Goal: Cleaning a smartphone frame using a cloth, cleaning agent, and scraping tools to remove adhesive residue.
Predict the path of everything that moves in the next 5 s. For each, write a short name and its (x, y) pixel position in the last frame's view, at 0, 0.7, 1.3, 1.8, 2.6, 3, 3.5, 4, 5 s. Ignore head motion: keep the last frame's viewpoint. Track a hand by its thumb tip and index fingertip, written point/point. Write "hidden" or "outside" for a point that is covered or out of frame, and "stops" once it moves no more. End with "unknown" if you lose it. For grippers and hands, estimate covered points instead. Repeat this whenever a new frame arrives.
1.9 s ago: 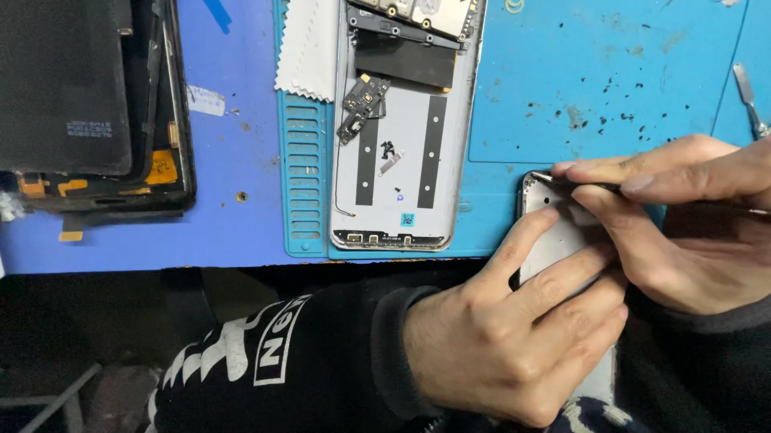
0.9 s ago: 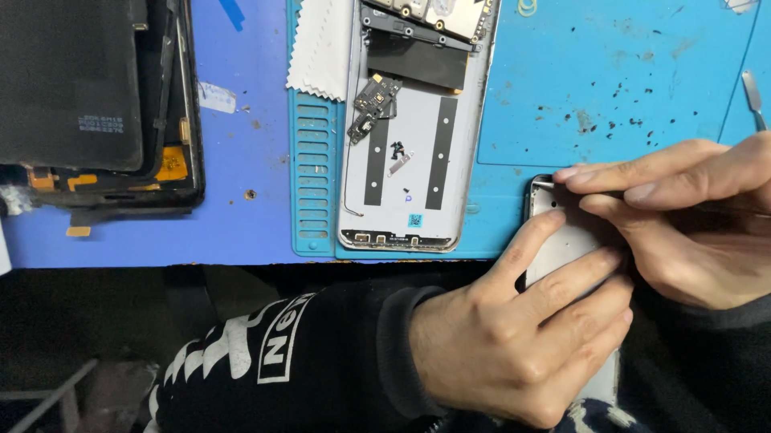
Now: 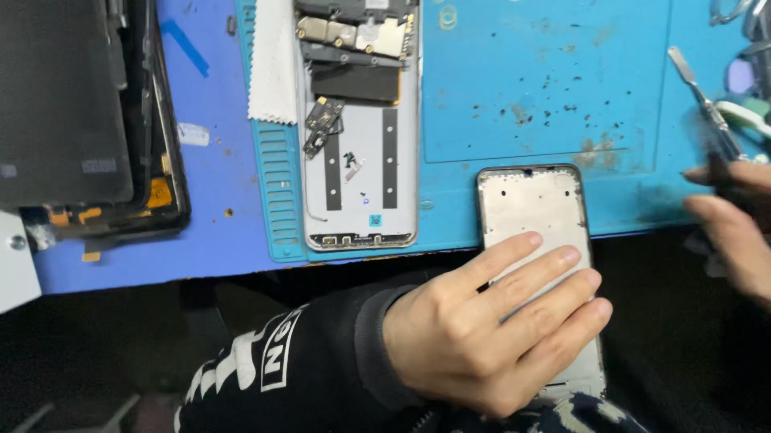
silver phone frame with black rim: (540, 279) (712, 355) (417, 321) (325, 315) (325, 313) (330, 296) (373, 315) (531, 360) (651, 277)
black tweezers: (726, 174) outside (699, 121) stops
grey-beige rag: hidden outside outside outside (665, 151) (740, 310) (661, 190) (622, 76) outside
left hand: (558, 334)/(593, 297) outside (533, 387)/(589, 356) (419, 368)/(459, 343) (403, 360)/(447, 338) (413, 350)/(453, 329) (444, 363)/(494, 345) outside (754, 298)/outside
right hand: (719, 191)/(712, 168) outside outside unknown

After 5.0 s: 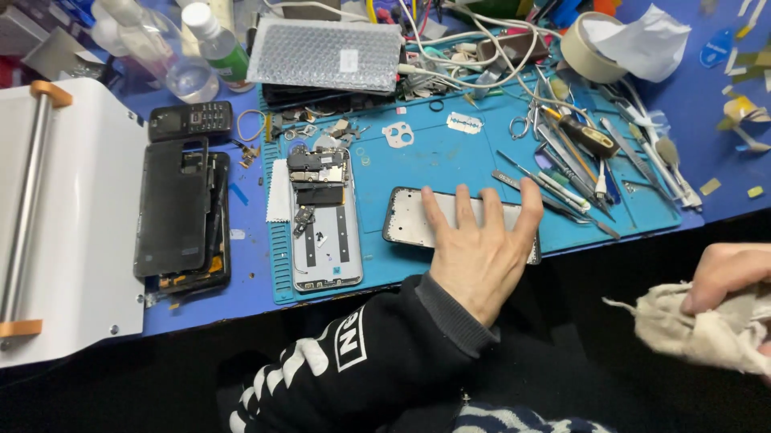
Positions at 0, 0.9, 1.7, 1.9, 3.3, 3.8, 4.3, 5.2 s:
silver phone frame with black rim: (461, 226) (430, 228) stops
grey-beige rag: (696, 325) (332, 369) (233, 376) (224, 376) (236, 402) (257, 426) (260, 405) (501, 355)
clear plastic bottle: (178, 63) (178, 63) (297, 164) (356, 215) (383, 350) hidden hidden hidden
left hand: (517, 229)/(519, 176) (325, 411)/(308, 394) (215, 366)/(231, 344) (186, 372)/(232, 345) (198, 411)/(259, 389) (231, 405)/(269, 386) (250, 400)/(268, 376) (492, 342)/(488, 330)
right hand: (753, 370)/(699, 307) (402, 350)/(391, 325) unknown

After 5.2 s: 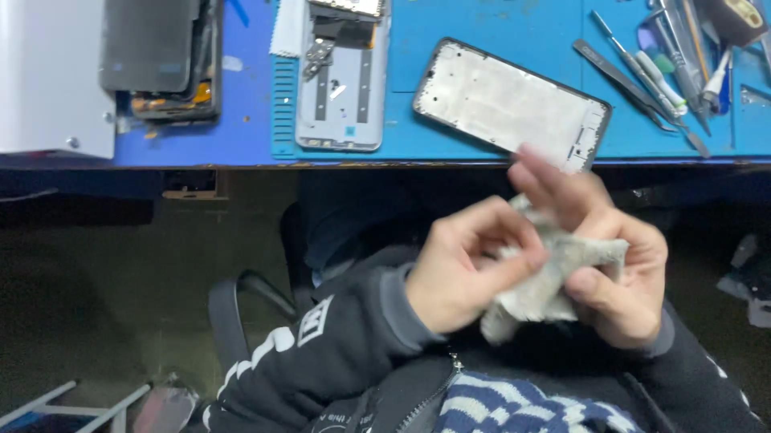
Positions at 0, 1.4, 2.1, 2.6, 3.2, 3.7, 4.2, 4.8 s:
silver phone frame with black rim: (512, 106) (534, 149) (559, 206) (556, 214) (555, 220) stops
grey-beige rag: (548, 274) (649, 147) (661, 124) (558, 134) (559, 144) (605, 142) (576, 136) (659, 168)
left hand: (537, 257)/(533, 243) (507, 178)/(564, 146) (586, 267)/(593, 259) (588, 282)/(599, 267) (582, 275)/(594, 264) (581, 276)/(597, 270) (586, 277)/(598, 270) (582, 271)/(595, 267)
right hand: (580, 273)/(572, 257) (633, 155)/(638, 117) (654, 142)/(635, 116) (611, 156)/(561, 129) (609, 159)/(573, 143) (625, 163)/(576, 142) (595, 156)/(552, 133) (664, 196)/(643, 163)

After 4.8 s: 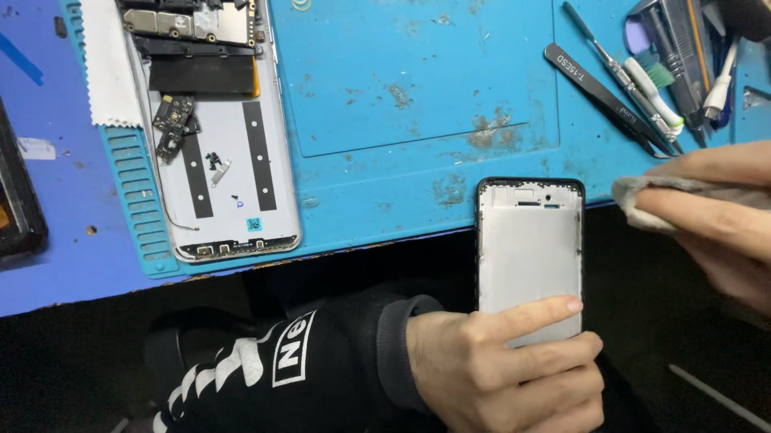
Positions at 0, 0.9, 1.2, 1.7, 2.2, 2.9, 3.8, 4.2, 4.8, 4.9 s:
silver phone frame with black rim: (530, 279) (529, 283) (530, 283) (529, 283) (527, 282) (521, 289) (464, 312) (506, 234) (498, 224) (503, 227)
grey-beige rag: (657, 198) (521, 188) (523, 186) (548, 185) (605, 196) (540, 193) (601, 191) (625, 196) (580, 183) (585, 187)
left hand: (566, 404)/(581, 387) (564, 415)/(577, 395) (564, 418)/(582, 398) (566, 414)/(583, 395) (563, 407)/(576, 390) (551, 426)/(571, 407) (394, 356)/(424, 353) (442, 304)/(466, 269) (535, 300)/(564, 245) (537, 305)/(565, 246)
right hand: (659, 233)/(638, 193) (585, 214)/(529, 196) (589, 211)/(524, 191) (591, 208)/(543, 194) (623, 232)/(578, 206) (558, 225)/(515, 202) (609, 234)/(575, 196) (627, 229)/(599, 202) (640, 227)/(587, 200) (650, 228)/(576, 192)

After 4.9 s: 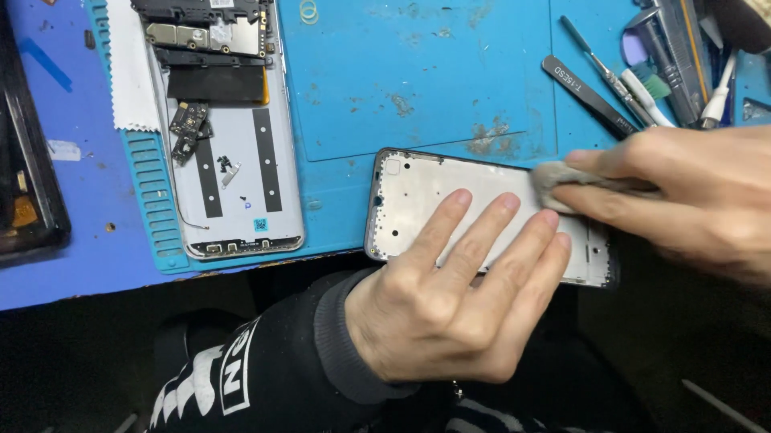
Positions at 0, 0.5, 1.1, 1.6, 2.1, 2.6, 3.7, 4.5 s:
silver phone frame with black rim: (494, 218) (485, 218) (487, 217) (483, 222) (481, 222) (487, 224) (476, 218) (468, 221)
grey-beige rag: (569, 183) (529, 174) (593, 172) (530, 172) (653, 177) (610, 105) (495, 166) (477, 172)
left hand: (528, 288)/(551, 233) (528, 292)/(547, 230) (524, 286)/(546, 233) (522, 291)/(541, 238) (522, 284)/(535, 246) (517, 296)/(528, 252) (511, 292)/(513, 238) (505, 297)/(503, 247)
right hand: (630, 219)/(561, 187) (604, 203)/(537, 171) (618, 242)/(590, 219) (594, 203)/(521, 169) (670, 194)/(652, 171) (589, 166)/(567, 128) (532, 195)/(458, 167) (519, 198)/(453, 173)

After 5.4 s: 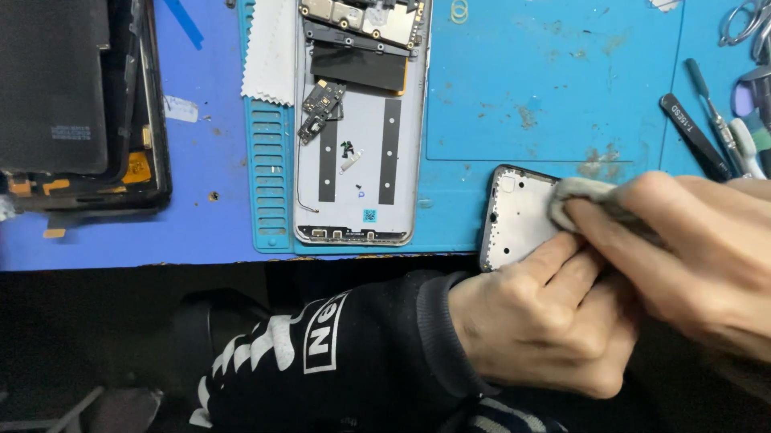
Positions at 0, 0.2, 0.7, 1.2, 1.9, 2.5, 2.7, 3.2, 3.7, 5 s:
grey-beige rag: (588, 201) (585, 189) (553, 177) (550, 176) (612, 206) (558, 207) (707, 216) (621, 192) (620, 205) (595, 194)
left hand: (596, 325)/(609, 272) (592, 328)/(599, 282) (596, 331)/(592, 292) (597, 321)/(611, 271) (611, 322)/(631, 273) (615, 318)/(626, 272) (617, 320)/(631, 276) (617, 319)/(635, 268) (610, 323)/(627, 267) (599, 330)/(601, 284)
right hand: (602, 246)/(552, 189) (603, 233)/(558, 184) (597, 215)/(548, 176) (601, 217)/(541, 174) (667, 259)/(612, 219) (631, 271)/(549, 209) (684, 247)/(649, 210) (616, 227)/(611, 199) (620, 222)/(579, 195) (610, 206)/(569, 184)

